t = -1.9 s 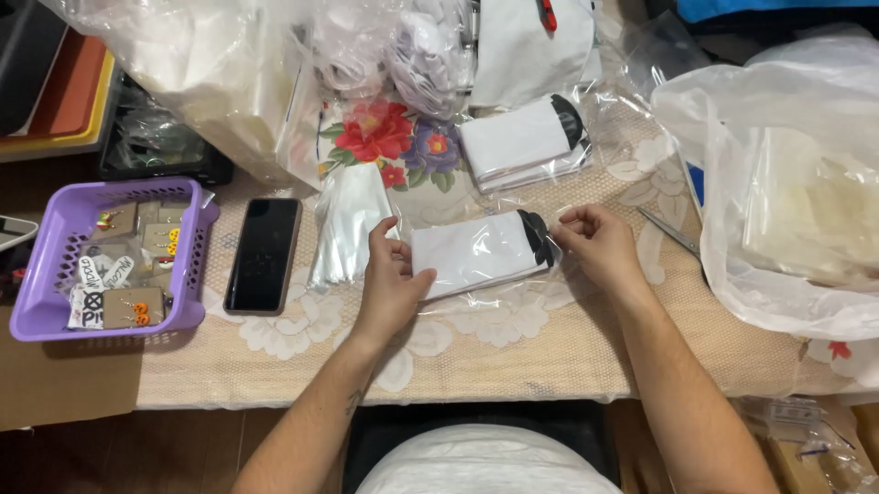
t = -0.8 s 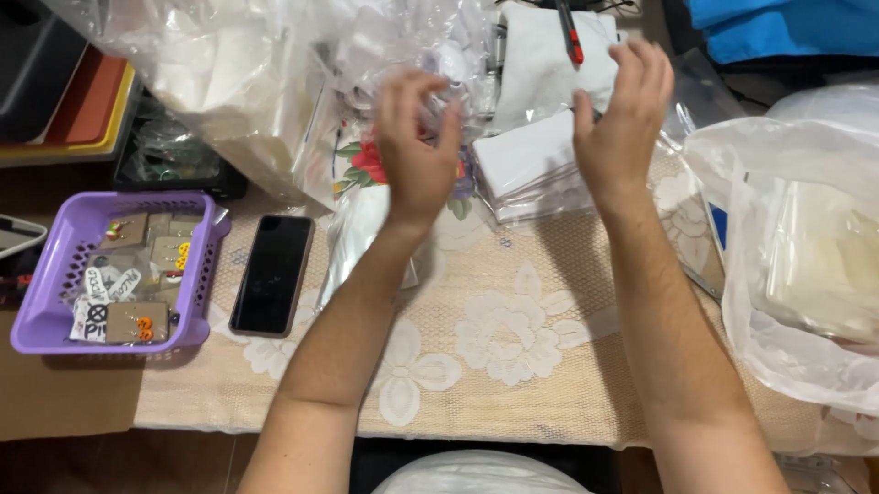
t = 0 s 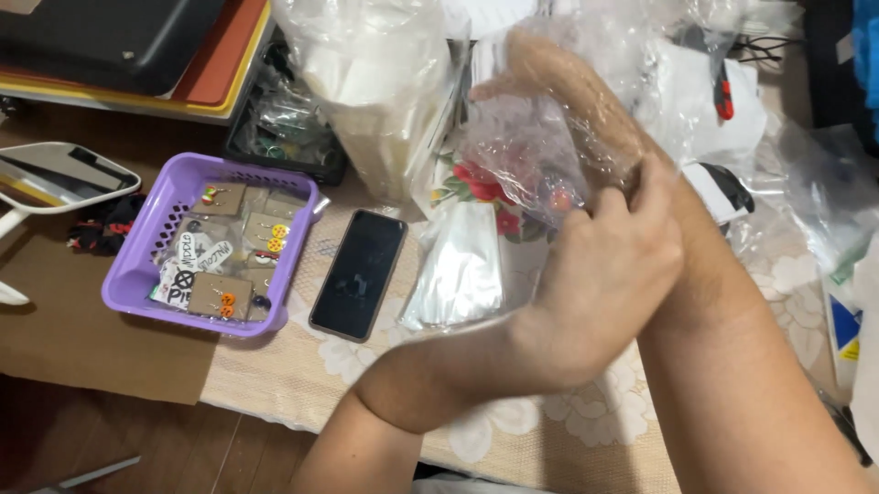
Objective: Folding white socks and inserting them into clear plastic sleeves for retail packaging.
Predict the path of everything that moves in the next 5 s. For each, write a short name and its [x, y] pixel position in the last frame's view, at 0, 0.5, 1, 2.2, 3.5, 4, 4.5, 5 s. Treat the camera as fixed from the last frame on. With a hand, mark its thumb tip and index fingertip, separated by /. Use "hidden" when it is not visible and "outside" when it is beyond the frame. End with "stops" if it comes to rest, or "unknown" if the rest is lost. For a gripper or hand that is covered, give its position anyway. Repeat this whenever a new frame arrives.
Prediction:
large crinkled clear plastic bag: [563, 123] [575, 136] [665, 144] [681, 229] hidden hidden hidden hidden
bundle of white socks with black toes: hidden [519, 59] [571, 39] [702, 151] [682, 326] [679, 318] [709, 325] [719, 346]
left hand: [636, 220]/[636, 213] [643, 254]/[655, 225] [706, 213]/[781, 168] [559, 69]/[570, 55] unknown
right hand: [475, 94]/[513, 73] [475, 87]/[518, 94] [613, 28]/[609, 46] [686, 156]/[732, 180] [635, 361]/[751, 292] [638, 350]/[745, 286] [693, 339]/[743, 298] [668, 351]/[747, 293]

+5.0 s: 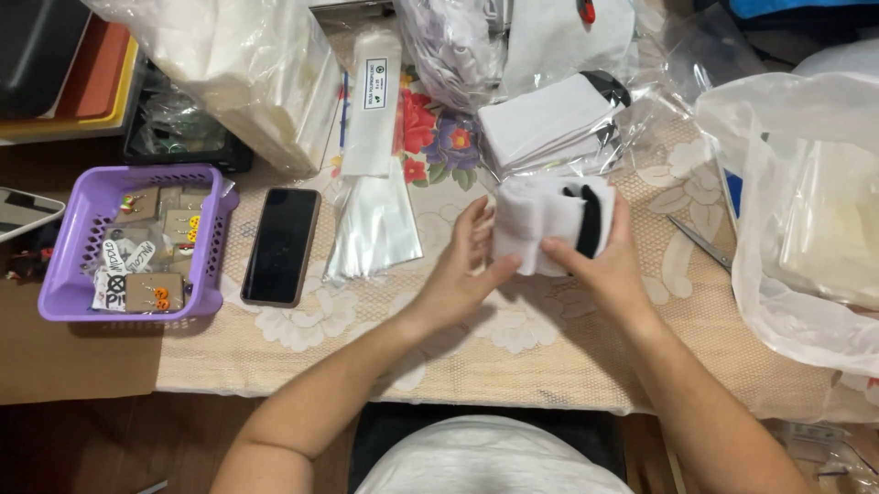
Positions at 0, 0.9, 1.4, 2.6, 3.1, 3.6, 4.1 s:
bundle of white socks with black toes: [552, 224] [526, 234] [517, 209] [625, 211] stops
pair of white socks with black toes: hidden hidden hidden [517, 215] [521, 226] [497, 271] [496, 315]
left hand: [521, 255]/[485, 201] [506, 234]/[476, 189] [456, 196]/[463, 196] [503, 243]/[490, 189] [498, 248]/[510, 203] [355, 245]/[349, 230] [400, 307]/[412, 281]
right hand: [525, 244]/[596, 179] [517, 287]/[572, 194] [601, 207]/[591, 206] [537, 229]/[531, 208] [519, 259]/[529, 220] [633, 261]/[656, 233] [569, 303]/[577, 279]

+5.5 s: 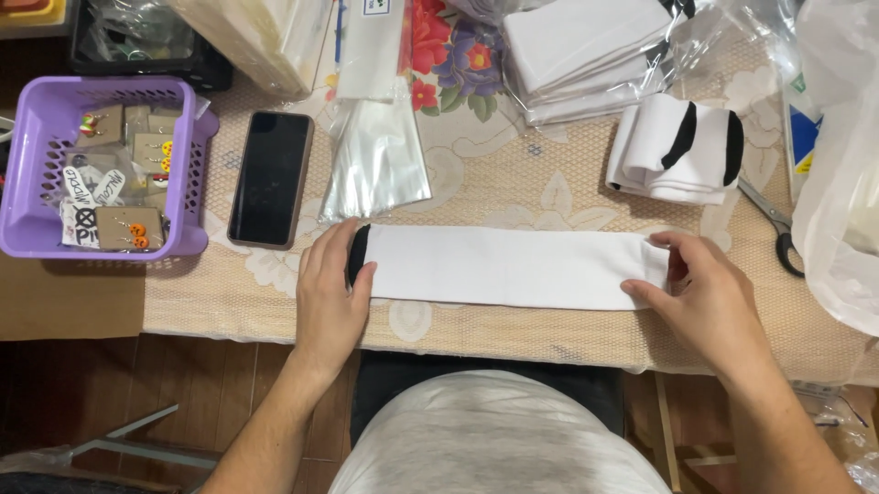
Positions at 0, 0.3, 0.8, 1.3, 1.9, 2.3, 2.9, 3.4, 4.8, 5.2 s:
pair of white socks with black toes: [508, 266] [511, 265] [510, 266] [508, 269] [489, 258] [478, 248] [536, 264] [513, 263] [522, 269] [522, 269]
left hand: [368, 263]/[354, 220] [365, 262]/[352, 212] [371, 263]/[347, 212] [374, 260]/[350, 245] [417, 236]/[387, 217] [511, 269]/[515, 242] [470, 284]/[466, 258] [456, 235]/[441, 195] [366, 197]/[371, 188] [410, 154]/[406, 158]
right hand: [628, 287]/[656, 239] [638, 268]/[655, 275] [639, 272]/[664, 256] [633, 273]/[659, 282] [559, 238]/[572, 184] [514, 245]/[519, 178] [595, 226]/[609, 179] [564, 250]/[579, 222] [383, 207]/[377, 174] [418, 156]/[412, 123]

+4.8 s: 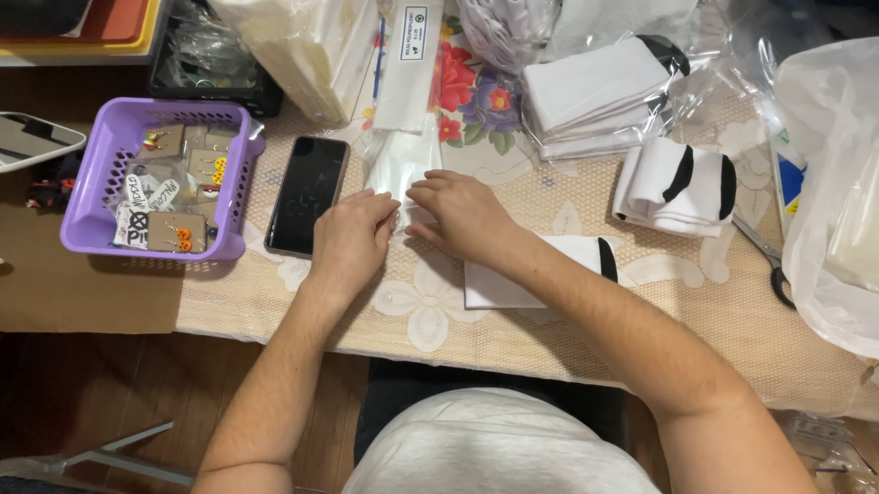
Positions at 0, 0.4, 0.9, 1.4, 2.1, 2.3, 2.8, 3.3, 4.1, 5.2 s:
clear plastic sleeve: [404, 172] [413, 170] [475, 171] [517, 144] [508, 193] [524, 171] [541, 155] [620, 107] [621, 88] [524, 182]
left hand: [394, 216]/[399, 208] [441, 178]/[436, 181] [450, 193]/[444, 160] [479, 180]/[466, 91] [506, 133]/[509, 146] [509, 104]/[498, 105] [580, 139]/[540, 126] [498, 156]/[524, 122] [421, 6]/[412, 20] [571, 103]/[521, 79]
right hand: [411, 225]/[407, 195] [445, 181]/[441, 152] [504, 171]/[500, 173] [592, 140]/[573, 142] [507, 277]/[513, 231] [499, 280]/[518, 247] [556, 161]/[590, 108] [789, 25]/[764, 15] outside [581, 129]/[524, 147]

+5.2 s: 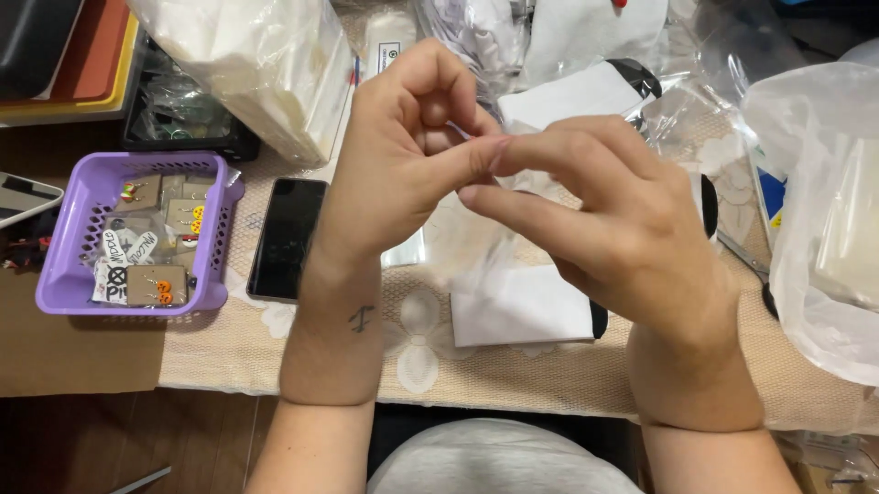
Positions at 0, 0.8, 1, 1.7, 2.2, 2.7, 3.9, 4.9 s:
pair of white socks with black toes: [527, 306] [527, 306] [527, 306] [527, 306] [527, 306] [527, 306] [520, 278] [521, 273]
clear plastic sleeve: [478, 220] [482, 218] [488, 216] [479, 190] [476, 181] [476, 186] [467, 180] [472, 178]
left hand: [518, 140]/[466, 120] [506, 207]/[486, 147] [482, 202]/[474, 174] [473, 93]/[492, 82] [487, 229]/[494, 235] [469, 245]/[490, 235] [460, 232]/[478, 211] [454, 242]/[506, 203]
right hand: [527, 166]/[474, 186] [510, 199]/[487, 198] [505, 225]/[534, 237] [517, 103]/[525, 98] [514, 207]/[515, 205] [520, 213]/[518, 215] [519, 278]/[513, 254] [507, 254]/[504, 200]

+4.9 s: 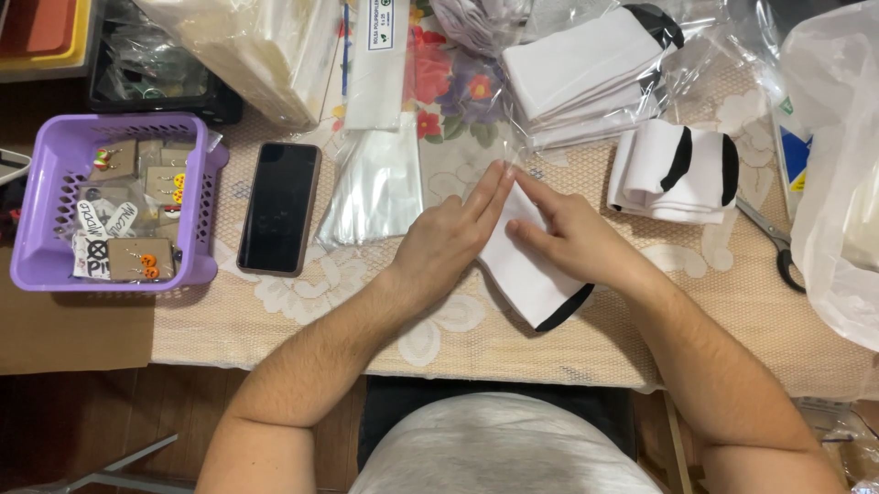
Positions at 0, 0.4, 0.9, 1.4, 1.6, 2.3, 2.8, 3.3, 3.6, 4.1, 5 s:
pair of white socks with black toes: [533, 258] [534, 248] [542, 247] [548, 270] [553, 238] [506, 200] [506, 188] [497, 179] [505, 181] [491, 151] [473, 199]
clear plastic sleeve: [474, 148] [476, 144] [472, 130] [478, 151] [475, 146] [470, 128] [477, 136] [485, 164] [493, 173] [494, 167] [494, 196]
left hand: [454, 218]/[510, 176] [453, 218]/[511, 176] [452, 211]/[496, 161] [486, 234]/[521, 186] [479, 229]/[515, 187] [478, 219]/[489, 159] [478, 220]/[516, 166] [495, 251]/[546, 192] [485, 256]/[550, 206] [551, 335]/[609, 292] [417, 139]/[421, 135]
right hand: [512, 231]/[508, 172] [520, 208]/[523, 151] [533, 232]/[522, 206] [535, 254]/[511, 194] [537, 224]/[527, 180] [568, 183]/[501, 163] [549, 184]/[511, 170] [562, 165]/[503, 155] [563, 174]/[511, 165] [548, 159]/[494, 159] [596, 143]/[528, 155]

